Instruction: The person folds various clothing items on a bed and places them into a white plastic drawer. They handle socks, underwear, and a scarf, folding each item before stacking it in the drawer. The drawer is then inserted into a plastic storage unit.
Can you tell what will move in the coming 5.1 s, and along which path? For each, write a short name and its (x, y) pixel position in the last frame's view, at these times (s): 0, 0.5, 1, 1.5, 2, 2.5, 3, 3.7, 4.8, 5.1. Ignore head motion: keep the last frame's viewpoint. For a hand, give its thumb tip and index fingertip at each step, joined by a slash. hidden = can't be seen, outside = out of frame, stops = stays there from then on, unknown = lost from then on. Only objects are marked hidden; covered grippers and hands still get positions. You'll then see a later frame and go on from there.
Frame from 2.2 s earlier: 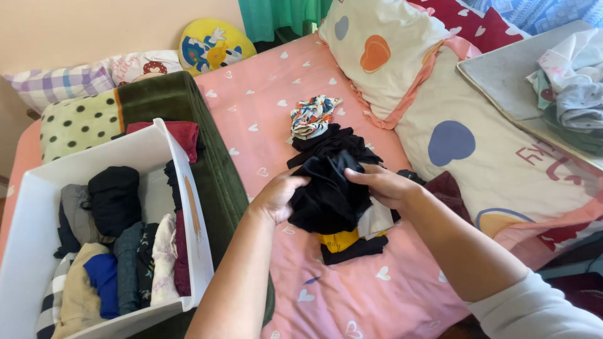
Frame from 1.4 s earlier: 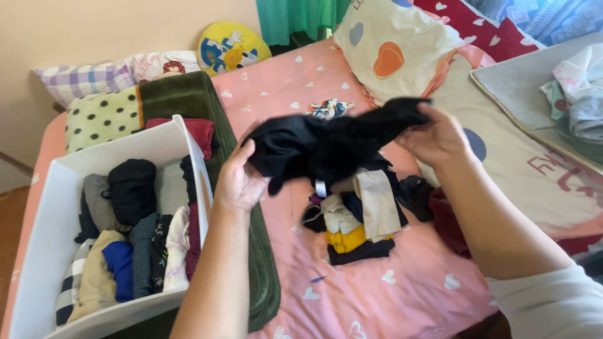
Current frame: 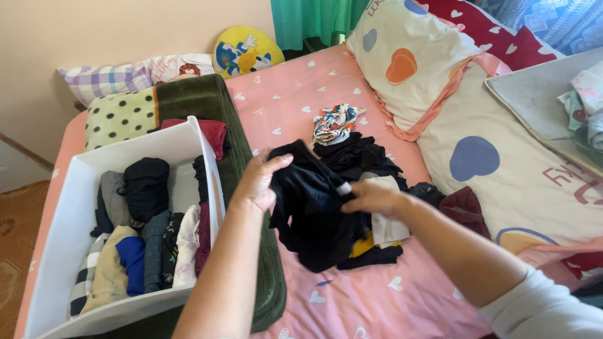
black shorts with white tag: (316, 207) (351, 191) (396, 199) (468, 233) stops
black garment with yellow lining: (356, 160) (356, 160) (356, 160) (356, 160) (356, 160) (337, 138) (321, 87) (258, 168) (159, 172) (170, 169)
left hand: (295, 160)/(288, 152) (287, 163)/(289, 170) (426, 127)/(431, 144) (397, 152)/(397, 156) (323, 172)/(323, 175) (317, 195)/(317, 197) (327, 165)/(311, 158) (291, 180)/(281, 174) (185, 179)/(158, 169) (183, 185)/(158, 171)
right hand: (339, 213)/(331, 203) (395, 170)/(392, 161) (413, 161)/(409, 144) (484, 168)/(478, 163) (374, 176)/(376, 171) (342, 198)/(336, 177) (351, 139)/(352, 131) (312, 139)/(296, 147) (184, 166)/(203, 171) (172, 174)/(190, 183)

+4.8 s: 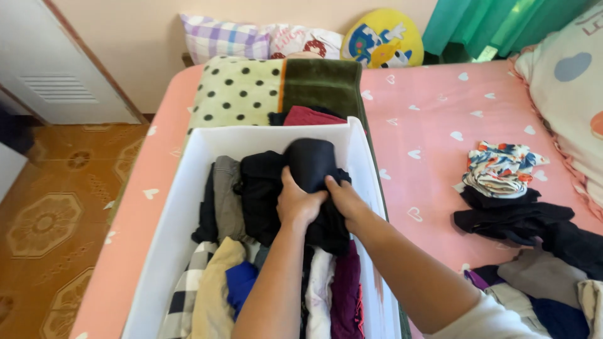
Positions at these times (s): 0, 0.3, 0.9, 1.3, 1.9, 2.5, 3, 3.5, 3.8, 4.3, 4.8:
black garment with yellow lining: (313, 184) (304, 173) (305, 149) (283, 187) stops
black garment with bright yellow lining: (509, 221) (509, 221) (509, 221) (477, 211) (514, 191) (463, 203) (351, 174) (321, 171) (315, 169) (313, 167) (310, 183)
left hand: (325, 193)/(287, 167) (307, 192)/(280, 166) (321, 155)/(304, 134) (452, 201)/(440, 184) (457, 237)/(441, 228) (456, 189)/(436, 175) (378, 217)/(343, 166) (291, 164)/(306, 173) (302, 174)/(297, 173) (300, 164)/(303, 167) (457, 193)/(450, 185)
right hand: (326, 175)/(334, 182) (302, 178)/(308, 189) (354, 131)/(331, 140) (476, 229)/(491, 199) (542, 190)/(541, 186) (569, 179)/(506, 172) (330, 172)/(341, 171) (315, 169)/(318, 168) (311, 177)/(331, 177) (301, 168)/(305, 175) (495, 196)/(493, 194)

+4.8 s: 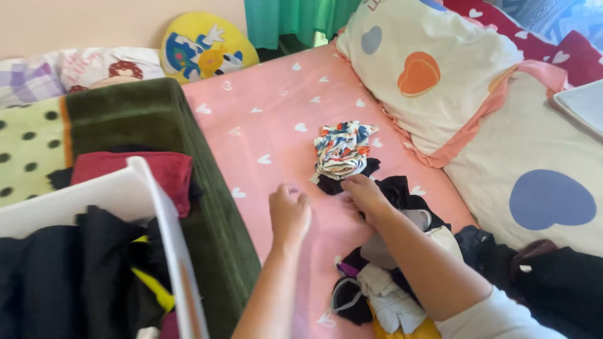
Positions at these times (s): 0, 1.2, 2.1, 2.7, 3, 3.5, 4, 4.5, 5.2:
floral print garment: (343, 149) (335, 272) outside outside (57, 287) outside outside outside outside
left hand: (301, 197)/(295, 190) (345, 230)/(326, 195) outside/(40, 336) outside outside (19, 322)/(115, 308) outside outside outside
right hand: (341, 184)/(343, 180) (356, 213)/(347, 206) (96, 333)/(142, 308) (33, 289)/(54, 280) (85, 238)/(70, 257) (49, 326)/(92, 298) (91, 331)/(131, 298) outside outside

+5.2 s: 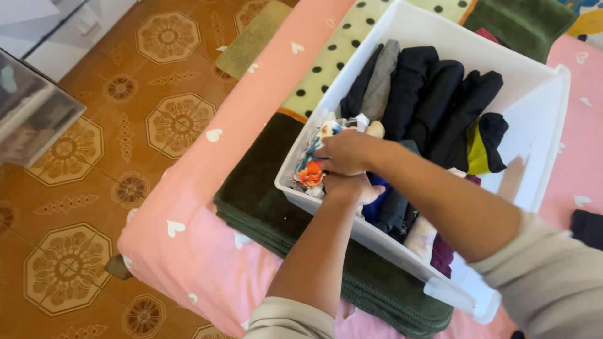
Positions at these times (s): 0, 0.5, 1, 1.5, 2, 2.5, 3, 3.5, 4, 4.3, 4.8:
floral print garment: (318, 158) (306, 167) hidden hidden hidden hidden hidden (306, 199) stops
black underwear: (588, 229) (588, 229) (588, 229) (588, 229) (588, 229) (602, 242) (579, 310) outside outside outside outside
small folded black garment: outside outside outside (585, 280) (602, 282) (526, 260) (496, 324) stops
left hand: (349, 203)/(319, 186) (342, 191)/(321, 187) outside (551, 288)/(548, 293) outside/(596, 259) (532, 255)/(520, 248) (529, 310)/(498, 291) outside outside outside outside
right hand: (319, 163)/(316, 159) (350, 155)/(341, 141) outside (592, 293)/(597, 280) outside/(591, 282) outside outside/(599, 290) outside outside outside outside

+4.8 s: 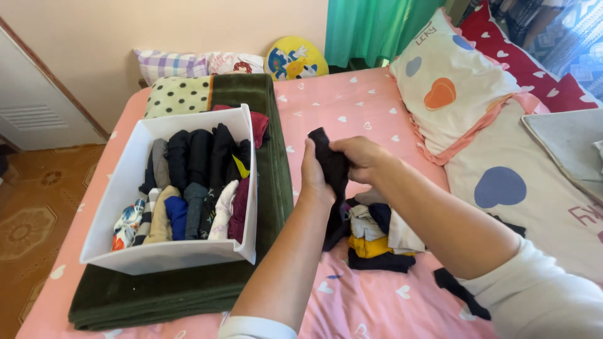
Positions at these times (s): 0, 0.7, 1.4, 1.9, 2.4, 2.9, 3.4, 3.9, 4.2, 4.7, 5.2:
black underwear: (332, 169) (353, 198) (332, 150) (356, 145) (353, 156) (346, 151) (275, 160) (247, 120) (232, 129) (249, 148) (236, 152)
left hand: (316, 136)/(339, 142) (351, 116)/(345, 129) (346, 130)/(334, 147) (360, 145)/(351, 139) (357, 128)/(353, 135) (350, 130)/(332, 128) (262, 144)/(270, 157) (261, 166)/(264, 157) (251, 166)/(253, 160) (232, 165)/(235, 163) (234, 157)/(232, 155)
right hand: (325, 144)/(324, 149) (350, 152)/(356, 154) (354, 147)/(346, 151) (357, 154)/(367, 150) (353, 143)/(348, 154) (347, 140)/(333, 145) (272, 155)/(272, 166) (243, 115)/(246, 124) (226, 124)/(233, 132) (251, 152)/(257, 154) (236, 114)/(232, 118)

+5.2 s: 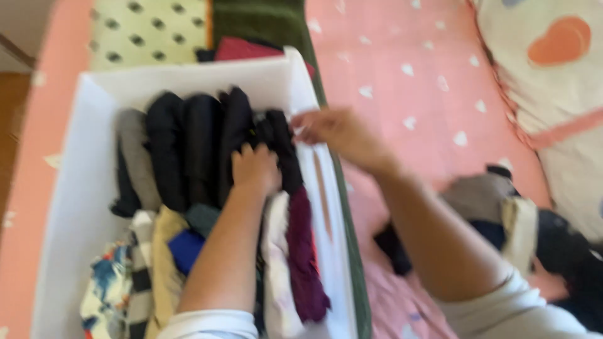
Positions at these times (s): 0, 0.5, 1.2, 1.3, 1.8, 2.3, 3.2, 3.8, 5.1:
small folded black garment: (393, 247) (391, 259) (473, 263) (494, 261) (503, 245) (486, 216) (306, 134) (295, 127) hidden
left hand: (278, 171)/(272, 163) (418, 216)/(403, 203) (479, 254)/(475, 254) (490, 252)/(479, 247) outside (587, 240)/(495, 203) (302, 190)/(299, 170) (290, 167)/(288, 157) (442, 187)/(441, 180)
right hand: (307, 119)/(293, 121) (402, 265)/(413, 231) (547, 294)/(532, 267) (596, 285)/(573, 257) (559, 240)/(540, 226) (561, 238)/(529, 218) (286, 136)/(297, 121) (285, 124)/(298, 118) (480, 235)/(500, 212)

